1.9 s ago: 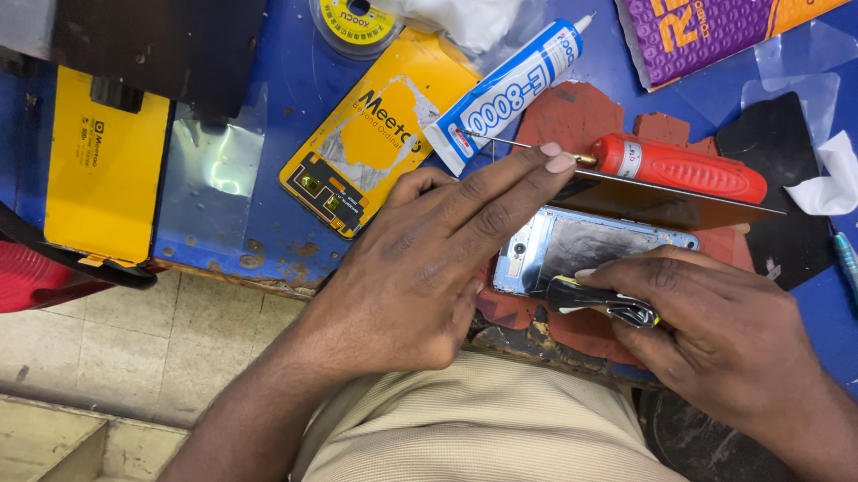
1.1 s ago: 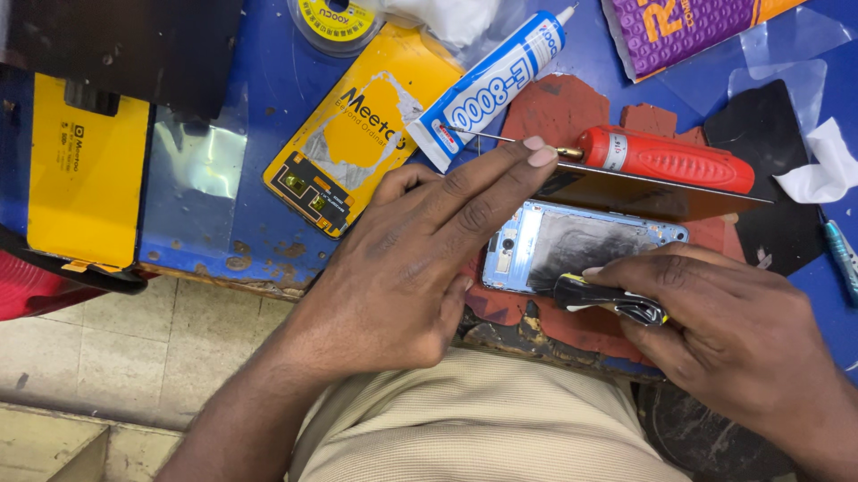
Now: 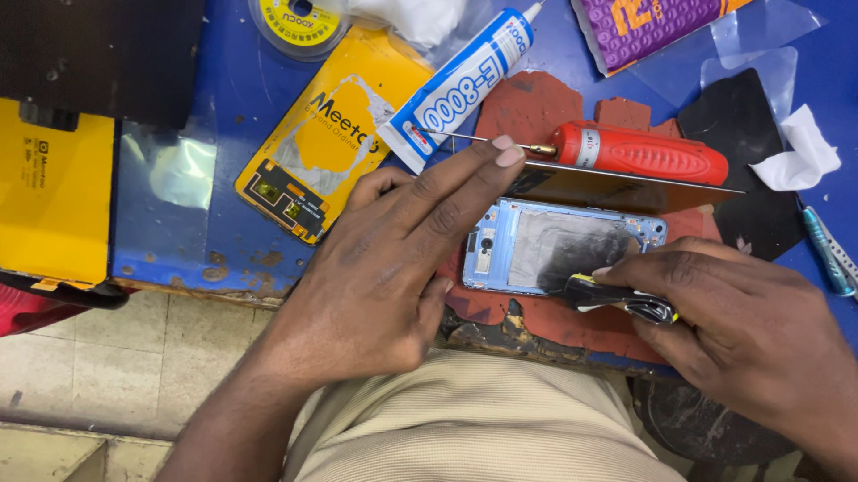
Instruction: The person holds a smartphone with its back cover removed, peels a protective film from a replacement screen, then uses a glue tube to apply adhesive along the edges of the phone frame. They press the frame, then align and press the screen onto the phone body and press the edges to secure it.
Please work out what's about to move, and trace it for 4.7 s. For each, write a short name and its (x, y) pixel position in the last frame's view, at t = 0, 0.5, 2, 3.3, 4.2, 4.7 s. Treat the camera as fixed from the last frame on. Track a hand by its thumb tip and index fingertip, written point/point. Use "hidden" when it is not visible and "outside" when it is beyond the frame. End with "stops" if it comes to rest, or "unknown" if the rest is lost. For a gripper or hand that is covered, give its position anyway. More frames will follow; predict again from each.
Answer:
black glue tube with yellow label: (617, 297) (641, 302) (699, 309) (721, 291) (725, 278) (734, 269)
right hand: (626, 324)/(606, 278) (651, 324)/(629, 280) (730, 340)/(697, 285) (735, 326)/(719, 263) (749, 310)/(727, 249) (753, 303)/(734, 238)

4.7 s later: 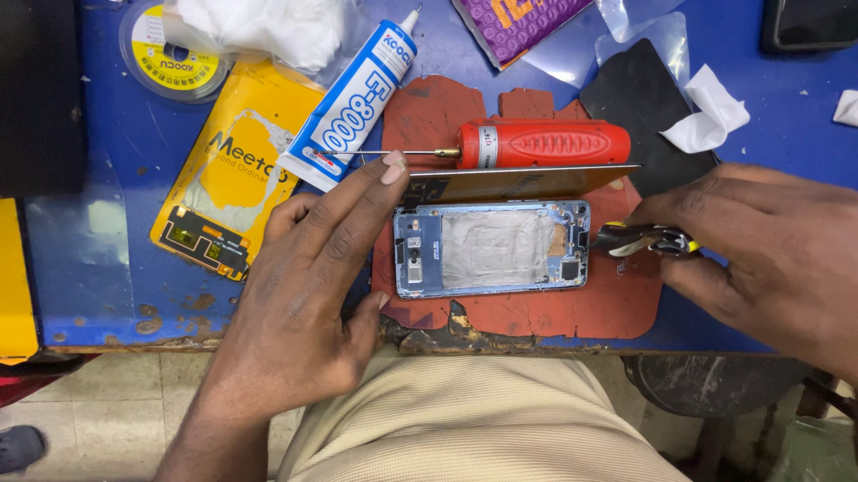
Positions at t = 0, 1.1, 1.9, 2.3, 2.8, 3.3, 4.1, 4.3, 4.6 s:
black glue tube with yellow label: (643, 241) (644, 208) (632, 203) (638, 201) (640, 206) (634, 224) (437, 253) (435, 253) (443, 256)
left hand: (377, 303)/(392, 169) (372, 300)/(390, 167) (373, 296)/(390, 166) (371, 298)/(388, 167) (371, 298)/(388, 166) (376, 297)/(386, 163) (359, 306)/(356, 164) stops
right hand: (665, 270)/(638, 211) (658, 233)/(640, 174) (643, 231)/(630, 168) (650, 225)/(632, 169) (647, 228)/(638, 175) (635, 231)/(644, 201) (448, 256)/(451, 232) (445, 258)/(448, 232) (459, 256)/(457, 238)

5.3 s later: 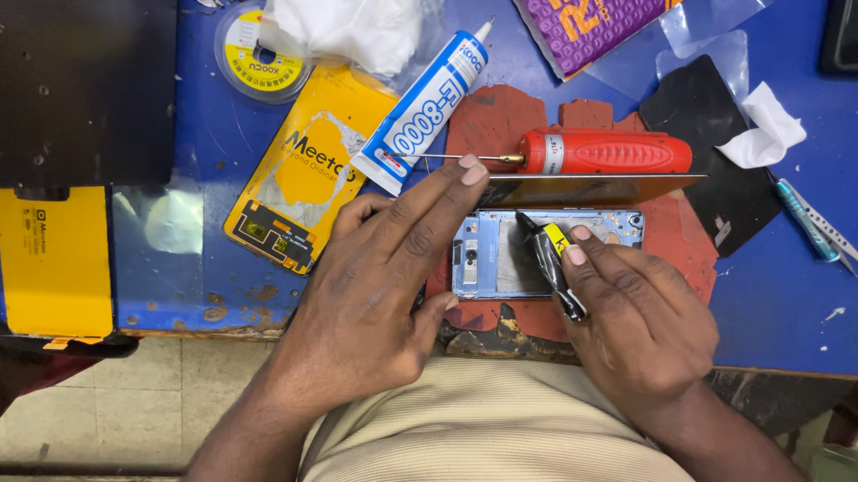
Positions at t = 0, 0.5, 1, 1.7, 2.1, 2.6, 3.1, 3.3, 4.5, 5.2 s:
black glue tube with yellow label: (554, 264) (563, 265) (577, 265) (607, 268) (629, 270) (652, 272) (670, 275) (679, 276) (688, 296) (694, 304)
left hand: (446, 307)/(471, 172) (451, 307)/(478, 176) (452, 305)/(476, 174) (453, 310)/(481, 177) (457, 309)/(480, 178) (460, 309)/(485, 178) stops
right hand: (573, 266)/(579, 250) (579, 268)/(587, 247) (590, 268)/(599, 243) (625, 269)/(636, 254) (646, 270)/(660, 254) (661, 272)/(681, 258) (670, 273)/(701, 264) (678, 274)/(709, 265) (688, 306)/(718, 283) (704, 309)/(731, 290)

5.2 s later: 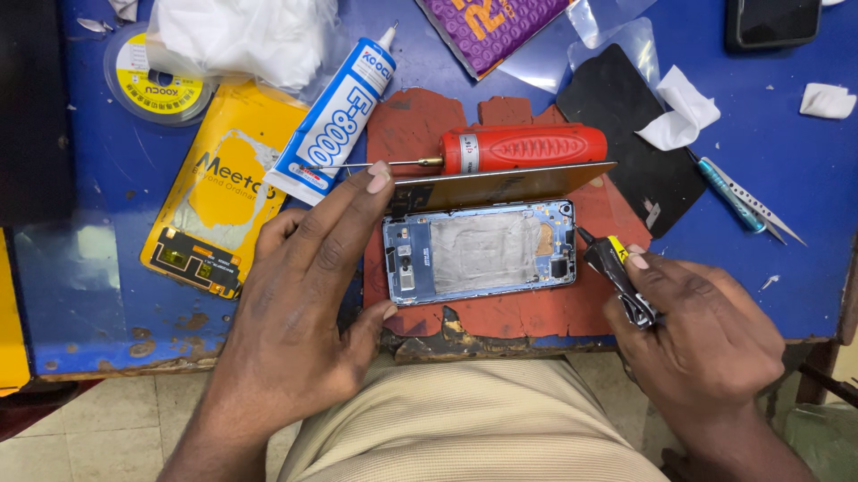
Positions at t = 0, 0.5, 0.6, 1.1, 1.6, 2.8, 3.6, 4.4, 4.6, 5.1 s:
black glue tube with yellow label: (618, 277) (621, 266) (621, 269) (618, 259) (673, 254) (665, 279) (664, 270) (664, 263) (666, 257) (666, 254)
right hand: (629, 281)/(647, 260) (629, 266)/(649, 250) (630, 269)/(648, 250) (626, 256)/(644, 239) (663, 238)/(689, 234) (658, 266)/(671, 255) (659, 254)/(671, 248) (659, 249)/(672, 238) (658, 245)/(673, 237) (661, 241)/(674, 234)

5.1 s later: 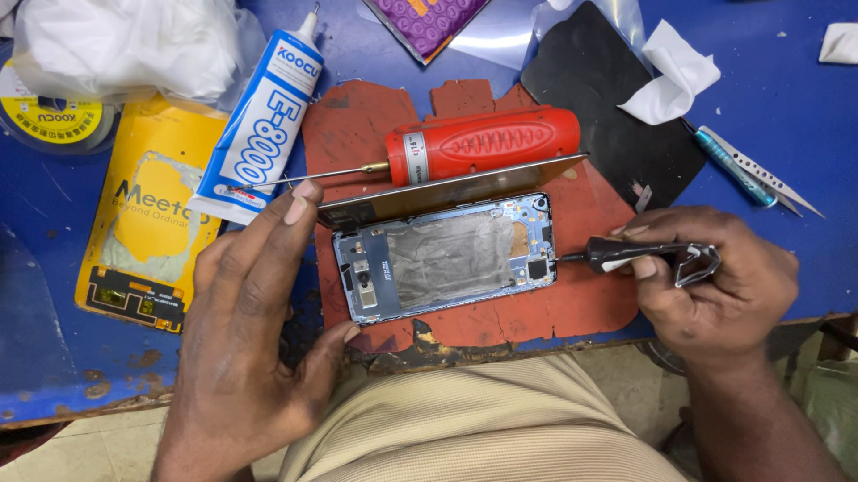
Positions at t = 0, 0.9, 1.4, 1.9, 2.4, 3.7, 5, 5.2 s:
black glue tube with yellow label: (643, 254) (644, 244) (647, 259) (644, 269) (638, 283) (654, 297) (672, 253) (677, 240)
right hand: (637, 241)/(652, 231) (634, 233)/(654, 220) (638, 243)/(658, 231) (636, 257)/(651, 247) (633, 267)/(642, 258) (635, 305)/(658, 291) (701, 241)/(734, 220) (812, 198)/(825, 174)

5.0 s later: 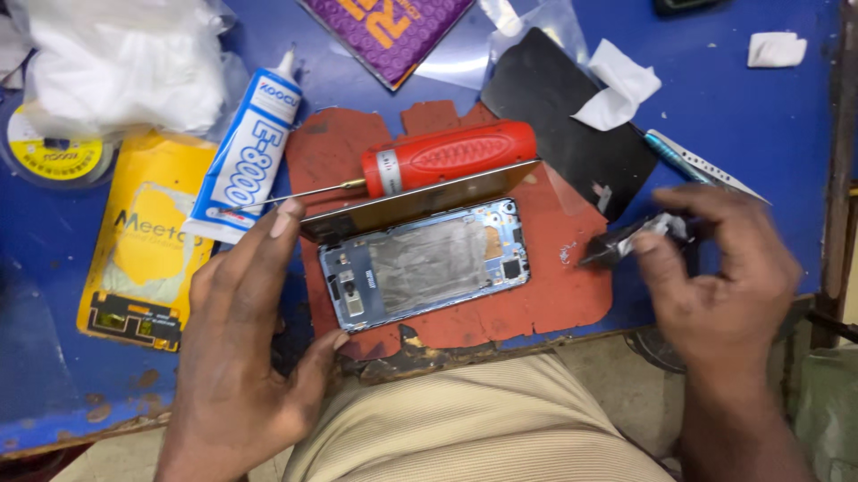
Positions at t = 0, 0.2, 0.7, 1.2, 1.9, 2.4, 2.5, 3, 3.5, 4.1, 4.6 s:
silver metal tweezers: (711, 169) (715, 174) (706, 240) (695, 317) (555, 293) (549, 286) (548, 287) (538, 285) (526, 291) (525, 294) (588, 287)
right hand: (658, 225)/(684, 204) (751, 179)/(758, 158) (762, 181)/(777, 167) (633, 282)/(664, 289) (526, 267)/(532, 265) (522, 263)/(525, 257) (520, 263)/(524, 257) (512, 260)/(514, 258) (503, 272)/(506, 269) (504, 294)/(503, 284) (555, 255)/(565, 254)

